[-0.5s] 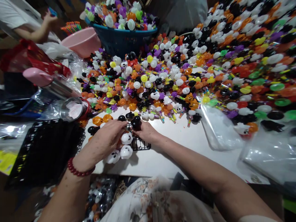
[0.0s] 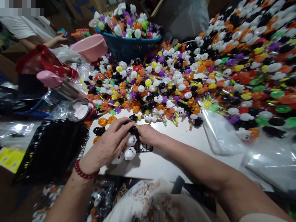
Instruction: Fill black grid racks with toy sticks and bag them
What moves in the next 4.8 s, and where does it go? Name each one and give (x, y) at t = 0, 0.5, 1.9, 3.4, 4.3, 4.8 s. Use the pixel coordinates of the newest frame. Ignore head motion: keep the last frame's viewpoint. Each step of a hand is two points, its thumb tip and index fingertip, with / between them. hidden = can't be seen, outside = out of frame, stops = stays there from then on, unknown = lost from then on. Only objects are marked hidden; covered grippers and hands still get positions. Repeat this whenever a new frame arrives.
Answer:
black-headed toy stick: (133, 131) hidden hidden (133, 142) stops
white ghost toy stick: hidden hidden (140, 131) (155, 122) stops
left hand: (129, 135)/(136, 124) (134, 139)/(140, 127) (132, 149)/(139, 138) (132, 145)/(139, 136) stops
right hand: (138, 135)/(132, 130) (135, 136)/(131, 135) (146, 130)/(146, 130) (159, 132)/(158, 131) (143, 134)/(144, 132) (140, 132)/(142, 130)

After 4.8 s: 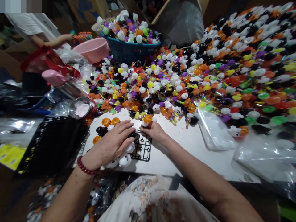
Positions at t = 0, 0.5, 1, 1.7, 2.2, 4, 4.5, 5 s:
orange pumpkin toy stick: (148, 120) (146, 119) (146, 122) (151, 121) (142, 120) (136, 128) (117, 135) (117, 135)
left hand: (132, 139)/(138, 131) (132, 138)/(137, 128) (133, 128)/(139, 124) (134, 127)/(138, 129) (132, 128)/(133, 129) (134, 134)/(139, 130) (106, 140)/(115, 123) (134, 183)/(142, 168)
right hand: (139, 129)/(141, 128) (135, 131)/(135, 131) (137, 132)/(135, 132) (136, 131)/(133, 127) (135, 130)/(132, 129) (136, 135)/(132, 131) (137, 134)/(134, 129) (146, 118)/(147, 120)

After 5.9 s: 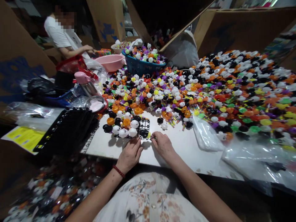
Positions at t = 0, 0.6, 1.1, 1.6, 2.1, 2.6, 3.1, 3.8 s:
black toy stick with yellow collar: (145, 134) (145, 140) (143, 133) (141, 134) (140, 132) hidden hidden hidden
black toy stick with yellow collar: hidden hidden hidden hidden hidden (144, 116) (147, 119) (150, 121)
left hand: (141, 149)/(143, 140) (140, 148)/(142, 141) (139, 148)/(142, 141) (139, 148)/(142, 141) (139, 148)/(142, 141) (141, 136)/(151, 126) (141, 134)/(148, 127) (138, 132)/(142, 126)
right hand: (153, 139)/(152, 138) (152, 142)/(151, 142) (141, 137)/(140, 137) (141, 138)/(139, 138) (140, 138)/(138, 137) (145, 117)/(144, 118) (152, 125)/(150, 127) (143, 128)/(143, 127)

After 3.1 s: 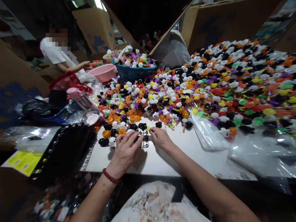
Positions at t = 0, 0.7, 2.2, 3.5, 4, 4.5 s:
black toy stick with yellow collar: (143, 127) (147, 128) (130, 125) (130, 125) hidden hidden
left hand: (139, 144)/(145, 136) (135, 143)/(139, 136) (139, 139)/(142, 132) (138, 141)/(140, 132) (140, 136)/(141, 127) (143, 136)/(140, 126)
right hand: (150, 132)/(149, 133) (141, 136)/(142, 135) (169, 124)/(168, 123) unknown

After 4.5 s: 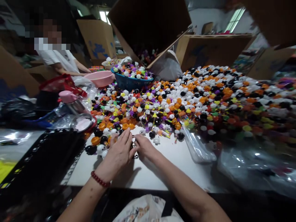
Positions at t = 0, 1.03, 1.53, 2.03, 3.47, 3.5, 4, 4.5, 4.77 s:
white toy stick with purple collar: (142, 132) (137, 125) (132, 128) stops
white skull toy stick: hidden hidden hidden (167, 130) (138, 149) (138, 150) (141, 148) stops
orange pumpkin toy stick: hidden hidden hidden hidden hidden hidden hidden (165, 124) (146, 131)
left hand: (137, 146)/(134, 135) (132, 144)/(133, 134) (133, 144)/(133, 134) (134, 142)/(135, 131) (138, 138)/(139, 127) (139, 139)/(140, 127) (164, 167)/(163, 167) (142, 155)/(147, 146) (136, 151)/(140, 140)
right hand: (135, 141)/(132, 139) (133, 134)/(132, 131) (130, 138)/(129, 136) (164, 134)/(162, 133) (139, 158)/(135, 155) (139, 158)/(135, 156) (176, 137)/(177, 136) (165, 134)/(163, 136) (142, 142)/(142, 140)

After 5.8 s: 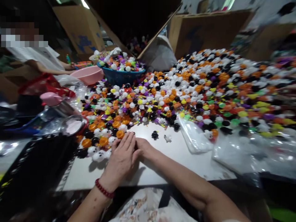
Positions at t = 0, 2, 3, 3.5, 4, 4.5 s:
black grid rack: (128, 145) (128, 145) (128, 145) (128, 145) (128, 145) (114, 168)
orange toy stick with purple collar: hidden hidden (148, 120) (134, 124) (130, 124) (138, 159)
left hand: (139, 149)/(138, 137) (137, 139)/(136, 130) (137, 139)/(136, 129) (136, 139)/(136, 128) (132, 142)/(133, 126) (74, 175)/(81, 158)
right hand: (131, 150)/(129, 145) (134, 140)/(133, 139) (154, 128)/(156, 128) (135, 132)/(133, 130) (136, 134)/(133, 133) (142, 156)/(138, 153)

